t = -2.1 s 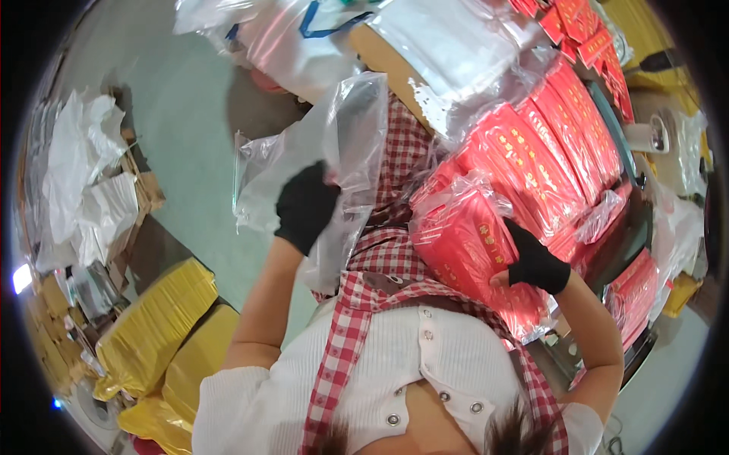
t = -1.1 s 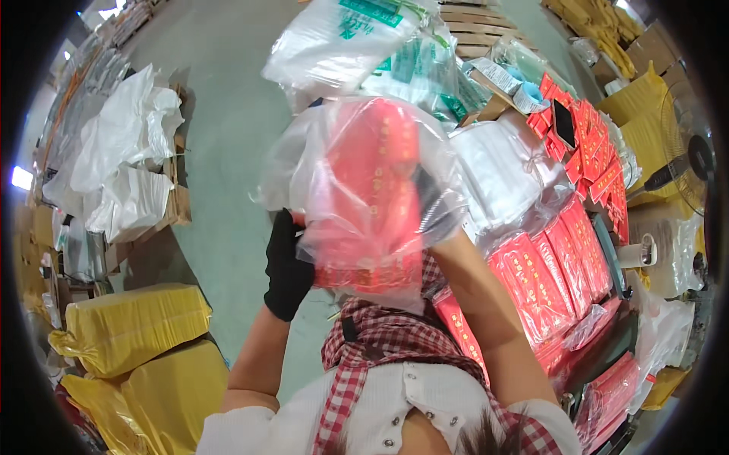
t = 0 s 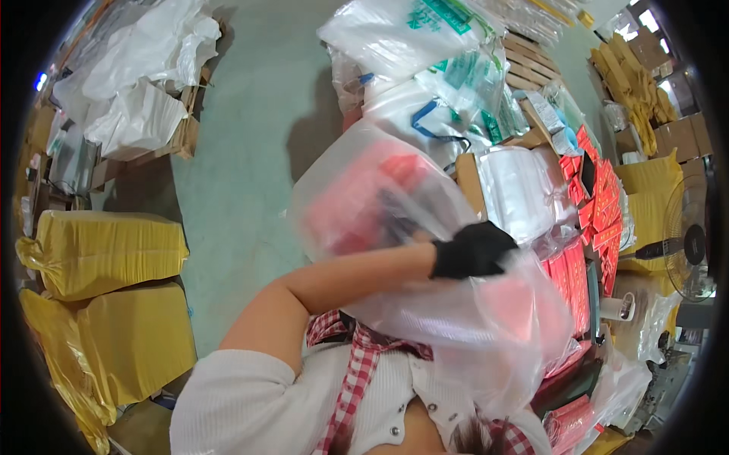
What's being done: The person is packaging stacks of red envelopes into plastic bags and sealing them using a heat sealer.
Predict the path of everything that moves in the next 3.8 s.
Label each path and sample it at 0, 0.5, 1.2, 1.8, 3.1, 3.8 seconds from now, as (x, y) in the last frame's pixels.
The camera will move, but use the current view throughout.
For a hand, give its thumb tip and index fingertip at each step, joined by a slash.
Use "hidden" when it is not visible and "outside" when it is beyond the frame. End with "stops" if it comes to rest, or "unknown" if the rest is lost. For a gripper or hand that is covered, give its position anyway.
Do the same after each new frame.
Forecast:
large clear plastic bag: (427, 256) (421, 269) (354, 224) (375, 219) (370, 219) (369, 219)
wrapped bundle of red envelopes: (364, 196) (348, 202) (346, 227) stops
wrapped bundle of red envelopes: (524, 301) (524, 301) (524, 301) (524, 301) (479, 333) (487, 316)
left hand: (499, 279)/(514, 251) (499, 294)/(512, 264) (306, 284)/(292, 249) (308, 161)/(299, 151) (454, 306)/(455, 300) (356, 269)/(336, 221)
right hand: (376, 197)/(370, 191) (360, 233)/(353, 230) (310, 286)/(304, 246) (403, 277)/(411, 267) (478, 341)/(482, 312) (502, 347)/(514, 304)

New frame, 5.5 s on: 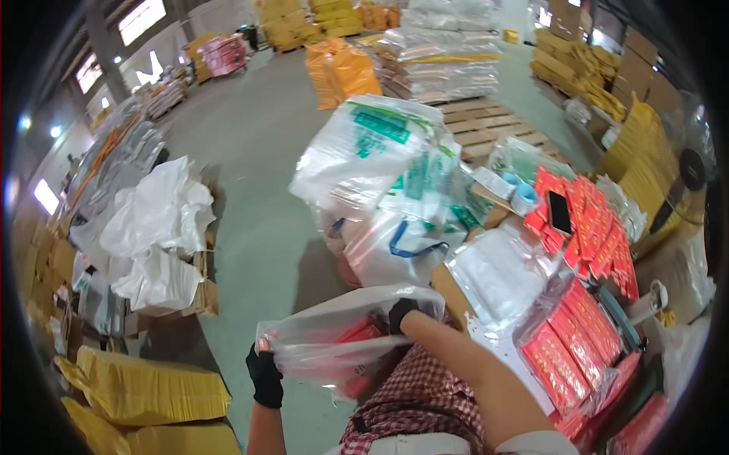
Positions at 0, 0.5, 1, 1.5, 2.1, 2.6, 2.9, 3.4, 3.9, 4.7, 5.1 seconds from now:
large clear plastic bag: (342, 336) (400, 327) (366, 312) (366, 312) (366, 312) (366, 312) (366, 312) (346, 314) (304, 308) (309, 326) (347, 339)
wrapped bundle of red envelopes: (572, 347) (572, 347) (584, 337) (569, 332) (551, 352) (527, 371) (527, 375) (468, 287) (285, 332) (317, 333) (384, 333)
left hand: (260, 339)/(272, 335) (374, 354)/(354, 328) (339, 317)/(323, 281) (462, 393)/(466, 381) (501, 385)/(504, 384) (508, 374)/(517, 371) (502, 381)/(509, 365) (285, 294)/(288, 279) (240, 325)/(251, 307) (259, 329)/(241, 287) (301, 369)/(288, 279)
right hand: (380, 327)/(385, 316) (544, 352)/(564, 329) (581, 340)/(593, 326) (576, 331)/(591, 314) (565, 357)/(583, 324) (525, 377)/(538, 341) (528, 380)/(532, 357) (502, 301)/(495, 266) (335, 366)/(328, 312) (350, 346)/(345, 327) (356, 371)/(355, 369)

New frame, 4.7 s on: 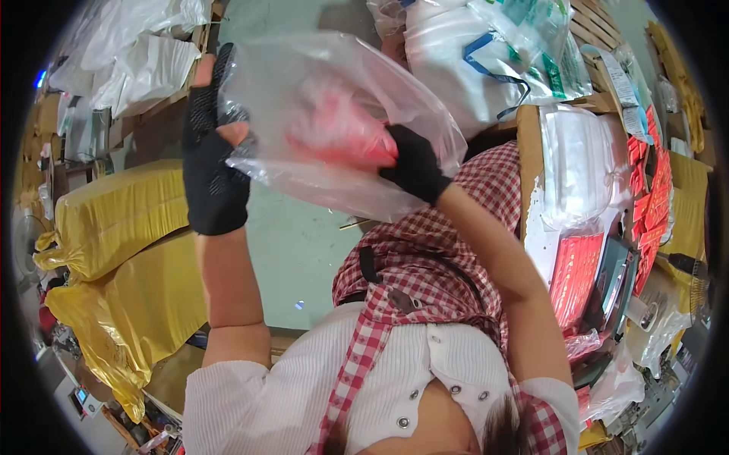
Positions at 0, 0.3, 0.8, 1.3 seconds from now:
large clear plastic bag: (336, 125) (421, 170) (356, 147) (378, 124)
wrapped bundle of red envelopes: (339, 134) (419, 151) (345, 174) (408, 176)
left hand: (258, 129)/(237, 61) (357, 252)/(357, 27) (249, 181)/(215, 48) (178, 56)/(173, 11)
right hand: (380, 161)/(380, 133) (373, 191)/(371, 187) (381, 193)/(378, 178) (470, 191)/(468, 164)

